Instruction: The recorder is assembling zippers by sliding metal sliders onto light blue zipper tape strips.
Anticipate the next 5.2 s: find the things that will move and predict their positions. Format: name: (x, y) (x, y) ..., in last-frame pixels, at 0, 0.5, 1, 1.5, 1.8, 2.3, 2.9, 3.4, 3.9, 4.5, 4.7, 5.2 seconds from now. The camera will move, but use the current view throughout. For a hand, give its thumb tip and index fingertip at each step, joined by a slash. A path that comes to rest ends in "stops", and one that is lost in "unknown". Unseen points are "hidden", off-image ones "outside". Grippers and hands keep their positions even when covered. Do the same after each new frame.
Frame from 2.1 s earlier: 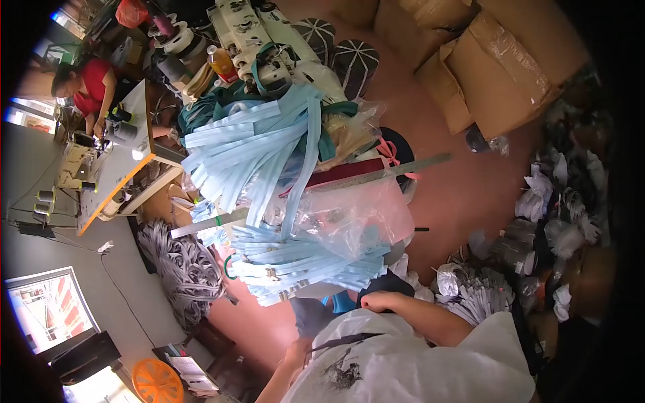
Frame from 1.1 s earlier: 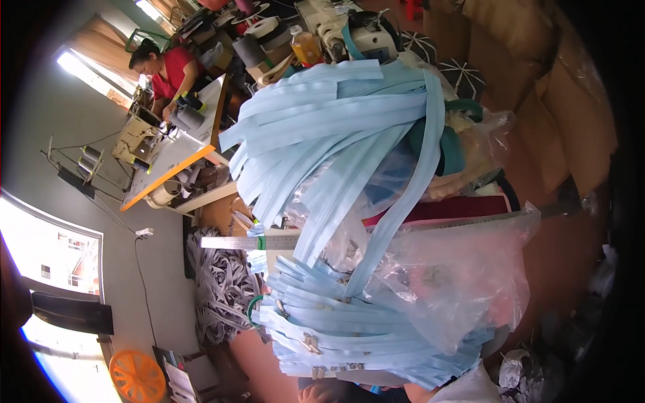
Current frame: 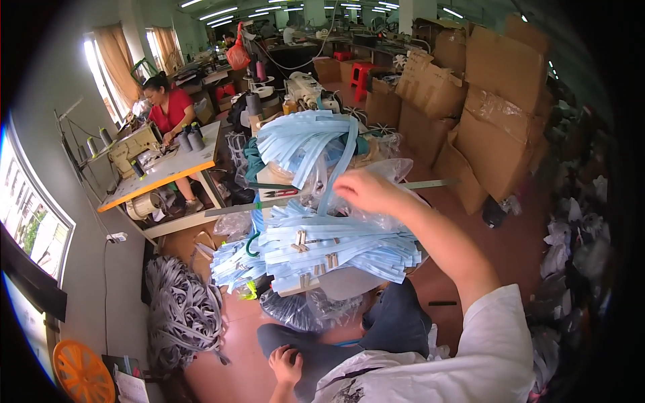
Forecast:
light blue zipper tape strip: (345, 159) (341, 172) (337, 161) (310, 329) (303, 347) (292, 338) (293, 340) (296, 340) (296, 339) (296, 339) stops
left hand: (299, 356)/(296, 351) (297, 355)/(293, 351) (302, 353)/(299, 347) (283, 312)/(286, 298) (283, 325)/(280, 318) (296, 332)/(297, 326) (293, 336)/(305, 332) (297, 336)/(309, 332) stops
right hand: (341, 194)/(338, 190) (349, 170)/(345, 166) (349, 152)/(352, 149) (334, 343)/(334, 332) (378, 253)/(378, 251) (367, 208)/(364, 209) (359, 207)/(353, 202) (360, 210)/(354, 204) (363, 201)/(360, 198) (365, 201)/(362, 197) (374, 205)/(369, 200) (395, 217)/(396, 213)

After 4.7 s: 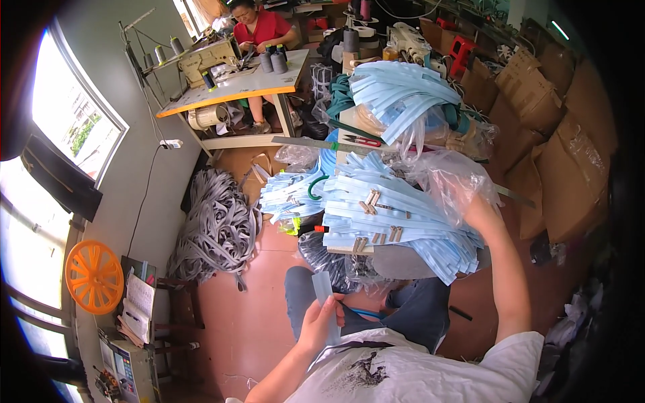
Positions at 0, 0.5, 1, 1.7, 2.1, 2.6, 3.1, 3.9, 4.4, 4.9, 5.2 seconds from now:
light blue zipper tape strip: (326, 301) (330, 300) (330, 299) (331, 301) (329, 302) (330, 304) (341, 311) (341, 319) stops
metal zipper slider: hidden hidden hidden hidden hidden hidden hidden (353, 273) (361, 288) (361, 286) (366, 284)
left hand: (330, 298)/(342, 297) (331, 297)/(345, 297) (333, 297)/(346, 299) (334, 299)/(347, 301) (332, 300)/(345, 302) (332, 302)/(343, 298) (344, 315)/(355, 318) (340, 307)/(350, 304) (336, 306)/(345, 301) unknown
right hand: (454, 192)/(450, 183) (469, 213)/(471, 209) (494, 214)/(496, 216) (415, 269)/(409, 282) outside (396, 363)/(353, 368) (343, 302)/(340, 298) (370, 279)/(351, 270) (368, 281)/(359, 286) (370, 282)/(360, 278) (376, 279)/(366, 273)

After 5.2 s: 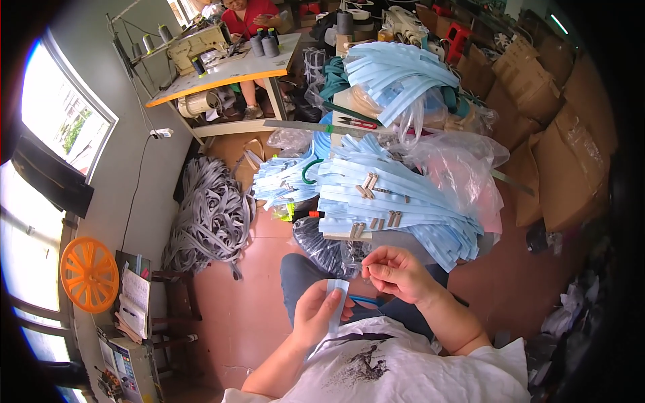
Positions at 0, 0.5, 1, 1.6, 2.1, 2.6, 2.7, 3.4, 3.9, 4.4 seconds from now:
light blue zipper tape strip: (337, 307) (336, 305) (339, 304) (339, 302) (342, 293) stops
metal zipper slider: (365, 272) (360, 270) (360, 271) (366, 274) (353, 278) (350, 275) stops
right hand: (375, 266)/(365, 260) (369, 268)/(358, 264) (370, 269)/(358, 264) (375, 266)/(370, 268) (362, 278)/(361, 276) (356, 276)/(354, 273) (357, 274)/(354, 272) (359, 269)/(353, 273) (360, 271)/(352, 272) (357, 277)/(349, 277)

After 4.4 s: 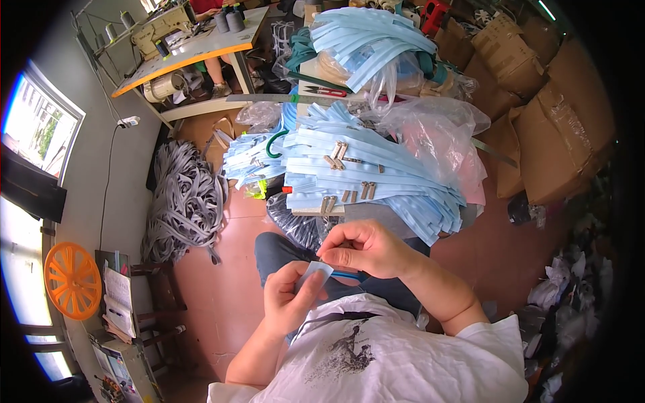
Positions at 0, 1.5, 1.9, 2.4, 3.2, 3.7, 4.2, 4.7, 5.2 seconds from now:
light blue zipper tape strip: (316, 276) (312, 269) (308, 266) (308, 281) (317, 282) (323, 273) (324, 278) (325, 287) (330, 279)
metal zipper slider: (319, 256) (315, 258) (314, 257) (307, 257) (315, 263) (320, 268) (324, 274) (323, 272) (332, 267)
left hand: (316, 276)/(320, 276) (314, 268)/(320, 268) (313, 268)/(317, 262) (301, 267)/(307, 261) (314, 271)/(313, 260) (315, 272)/(317, 262) (322, 281)/(320, 273) (315, 272)/(319, 267) (323, 274)/(322, 267)
right hand: (330, 258)/(322, 257) (323, 264)/(325, 257) (323, 263)/(321, 254) (327, 263)/(320, 252) (326, 269)/(325, 264) (328, 268)/(329, 265) (330, 276)/(337, 272) (329, 274)/(335, 274) (333, 276)/(337, 263)

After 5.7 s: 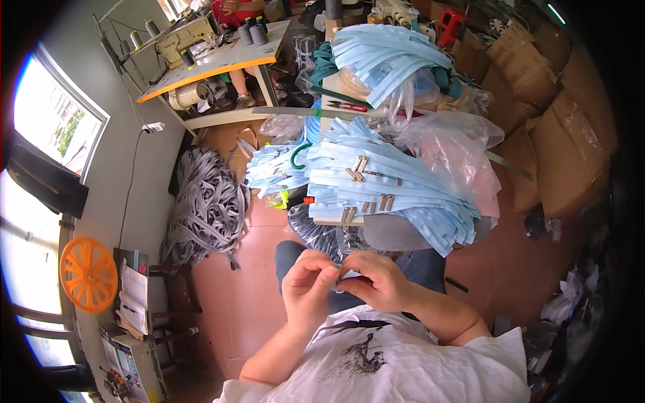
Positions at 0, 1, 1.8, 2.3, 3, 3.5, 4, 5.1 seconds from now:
light blue zipper tape strip: (338, 280) (327, 272) (330, 283) (334, 284) (337, 281) (340, 281) (340, 282) (348, 287)
metal zipper slider: hidden hidden (366, 263) (366, 261) (366, 258) (366, 255) (363, 260) (346, 265)
left hand: (333, 270)/(334, 268) (315, 259)/(328, 255) (317, 270)/(329, 263) (322, 272)/(333, 264) (333, 276)/(339, 264) (333, 276)/(341, 268) (332, 274)/(342, 267) (340, 279)/(345, 283)
right hand: (339, 287)/(343, 276) (386, 271)/(380, 264) (377, 257)/(357, 258) (379, 256)/(367, 253) (373, 258)/(366, 252) (379, 252)/(367, 250) (369, 266)/(365, 255) (352, 274)/(350, 266)

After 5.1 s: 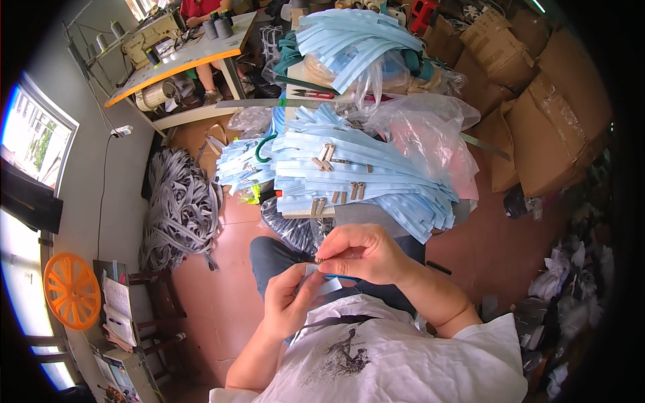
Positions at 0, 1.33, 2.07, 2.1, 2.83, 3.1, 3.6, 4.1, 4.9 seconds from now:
light blue zipper tape strip: (324, 283) (322, 279) (304, 279) (304, 279) (306, 270) (303, 268) (304, 265) (302, 270) (302, 276)
metal zipper slider: (319, 261) (316, 258) (298, 268) (297, 267) (292, 267) (294, 268) (296, 270) stops
left hand: (315, 275)/(321, 279) (308, 264)/(311, 255) (290, 262)/(295, 253) (289, 262)/(294, 253) (286, 263)/(295, 252) (288, 266)/(294, 255) (287, 267)/(295, 257) (288, 271)/(293, 263) (292, 272)/(296, 266)
right hand: (327, 270)/(324, 261) (325, 261)/(324, 253) (327, 279)/(319, 254) (325, 283)/(316, 256) (312, 263)/(313, 255) (312, 264)/(318, 260) (310, 267)/(319, 262) (309, 271)/(311, 264) (310, 274)/(311, 266)

